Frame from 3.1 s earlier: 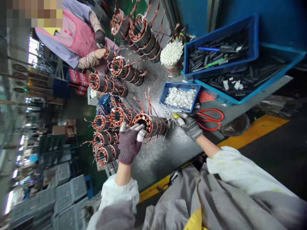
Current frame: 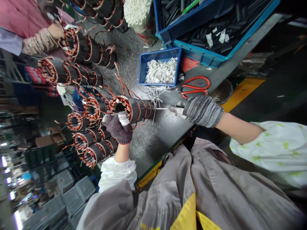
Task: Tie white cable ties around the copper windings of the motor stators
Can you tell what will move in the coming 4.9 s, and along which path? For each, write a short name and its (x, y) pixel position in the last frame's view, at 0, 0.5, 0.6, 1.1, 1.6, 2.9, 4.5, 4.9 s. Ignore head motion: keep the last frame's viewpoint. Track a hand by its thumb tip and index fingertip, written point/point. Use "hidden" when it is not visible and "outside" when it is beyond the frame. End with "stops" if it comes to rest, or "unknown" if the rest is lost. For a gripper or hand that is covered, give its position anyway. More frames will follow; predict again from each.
yellow-handled screwdriver: (171, 109) (156, 115) (164, 116) (172, 118) (182, 97) hidden (155, 77) (155, 77)
copper-wound motor stator: (120, 109) (118, 109) (118, 109) (119, 109) (118, 113) hidden (123, 137) (128, 132)
left hand: (121, 117)/(126, 117) (119, 115)/(124, 117) (120, 115)/(124, 117) (120, 116)/(125, 116) (126, 114)/(126, 110) unknown
right hand: (178, 112)/(170, 109) (160, 114)/(156, 114) (166, 118)/(163, 114) (172, 121)/(170, 117) (180, 103)/(180, 94) unknown

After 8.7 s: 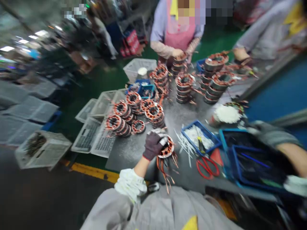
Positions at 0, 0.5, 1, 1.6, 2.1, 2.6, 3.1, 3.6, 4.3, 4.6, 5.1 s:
teal bin of black sleeves: (240, 139) (250, 140) stops
bunch of black insulating sleeves: hidden (183, 143) (180, 143) (180, 143) (178, 143) (177, 142) (176, 143) hidden hidden hidden (175, 146)
right hand: (226, 111)/(223, 119) (186, 146)/(183, 143) (187, 143)/(182, 141) (189, 145)/(188, 142) (181, 145)/(179, 142) (182, 144)/(179, 142) (176, 143)/(176, 142) (188, 150)/(188, 152) (188, 148)/(186, 149) (186, 148)/(183, 148) (177, 146)/(174, 146)

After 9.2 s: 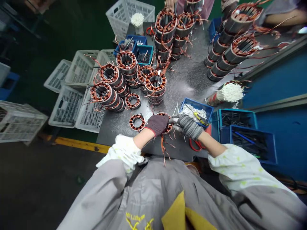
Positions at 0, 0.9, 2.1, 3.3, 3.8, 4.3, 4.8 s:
copper-wound motor stator: (163, 123) (163, 123) (162, 121) (167, 121) (167, 122) (164, 121) (136, 121)
left hand: (166, 123)/(166, 121) (167, 123)/(166, 118) (162, 118)/(164, 115) (167, 118)/(168, 115) (171, 118)/(169, 116) (173, 132)/(170, 122) (145, 129)/(140, 125)
right hand: (173, 125)/(167, 122) (168, 124)/(167, 119) (165, 117)/(168, 109) (206, 98)/(198, 107) unknown

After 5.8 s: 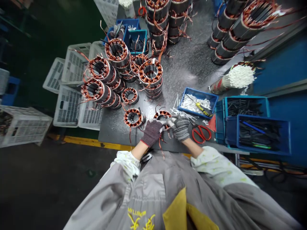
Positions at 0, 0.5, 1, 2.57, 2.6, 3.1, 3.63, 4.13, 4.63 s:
copper-wound motor stator: (163, 120) (162, 120) (164, 120) (163, 122) (163, 122) (130, 118) (125, 108) stops
left hand: (162, 128)/(164, 124) (156, 112)/(157, 106) (156, 119)/(154, 115) (171, 133)/(168, 127) (171, 132)/(168, 126) (137, 127)/(134, 121) (160, 130)/(160, 124) (167, 132)/(168, 127) (158, 122)/(156, 119)
right hand: (171, 118)/(168, 118) (165, 116)/(166, 114) (166, 104)/(167, 106) unknown

